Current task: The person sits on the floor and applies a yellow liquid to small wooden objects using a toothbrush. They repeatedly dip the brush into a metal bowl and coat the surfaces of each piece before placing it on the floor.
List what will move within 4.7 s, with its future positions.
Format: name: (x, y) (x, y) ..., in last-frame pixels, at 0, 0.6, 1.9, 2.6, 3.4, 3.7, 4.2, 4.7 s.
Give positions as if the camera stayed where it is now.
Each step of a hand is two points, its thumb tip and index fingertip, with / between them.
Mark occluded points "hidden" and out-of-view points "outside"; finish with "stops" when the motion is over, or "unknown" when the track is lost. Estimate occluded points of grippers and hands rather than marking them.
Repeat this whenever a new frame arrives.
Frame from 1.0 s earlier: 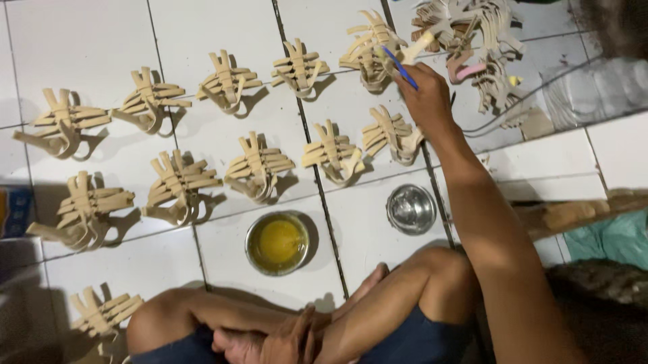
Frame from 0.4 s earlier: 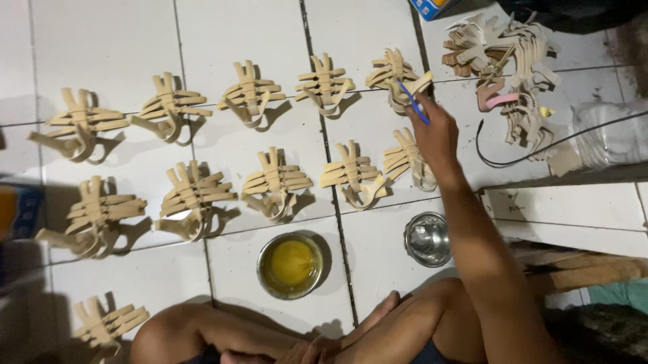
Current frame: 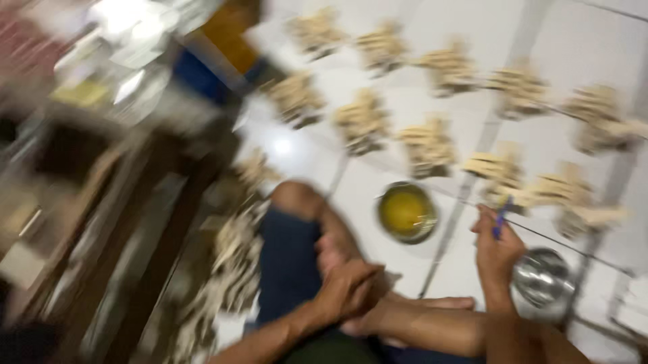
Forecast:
blue and yellow toothbrush: (501, 219) (383, 212) (348, 236) (416, 279) (468, 286) (463, 292) (432, 320) (416, 304)
beige woven sandal upper: hidden outside (281, 284) (343, 275) (367, 305) (354, 349) (365, 352) outside
left hand: (371, 281)/(381, 265) outside (268, 293)/(264, 264) (341, 281)/(343, 275) (349, 306)/(355, 273) (357, 303)/(372, 293) (365, 305)/(381, 294) (381, 326)/(375, 319)
right hand: (484, 211)/(478, 208) (364, 218)/(362, 215) (317, 255)/(311, 248) (385, 271)/(381, 248) (404, 289)/(406, 280) (420, 295)/(406, 282) (390, 297)/(396, 293) (369, 331)/(386, 290)

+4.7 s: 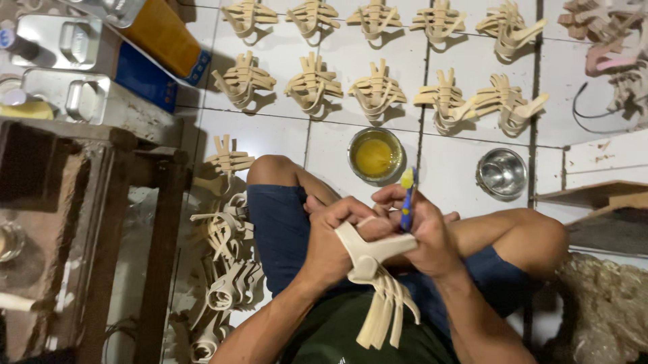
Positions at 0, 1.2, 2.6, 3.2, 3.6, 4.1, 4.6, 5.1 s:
blue and yellow toothbrush: (407, 200) (429, 178) (439, 172) (441, 186) (441, 186) (404, 161) (415, 168) (406, 188)
beige woven sandal upper: (377, 271) (365, 230) (349, 211) (369, 210) (369, 213) (329, 202) (331, 207) (365, 234)
left hand: (383, 226)/(377, 225) (362, 227)/(364, 209) (346, 219)/(341, 204) (357, 204)/(363, 203) (368, 216)/(366, 203) (311, 195)/(308, 186) (315, 187)/(317, 178) (361, 194)/(369, 184)
right hand: (376, 238)/(379, 200) (412, 201)/(405, 182) (418, 197)/(408, 176) (403, 206)/(407, 199) (406, 207)/(408, 198) (410, 169)/(401, 164) (436, 177)/(434, 176) (418, 198)/(412, 181)

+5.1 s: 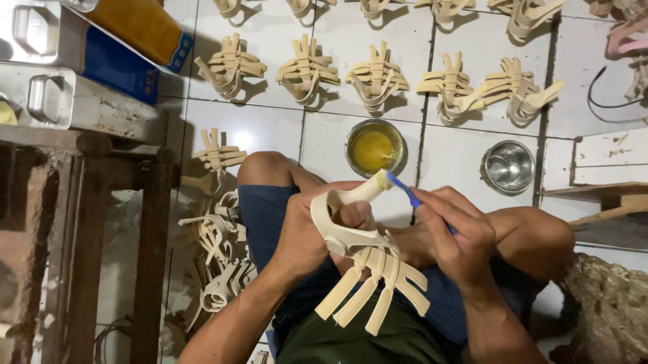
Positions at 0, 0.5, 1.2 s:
beige woven sandal upper: (364, 249) (365, 256) (374, 259)
left hand: (361, 206)/(370, 191) (363, 214)/(371, 196) (372, 281)/(396, 255)
right hand: (423, 207)/(417, 188) (435, 202)/(430, 185) (405, 224)/(403, 211)

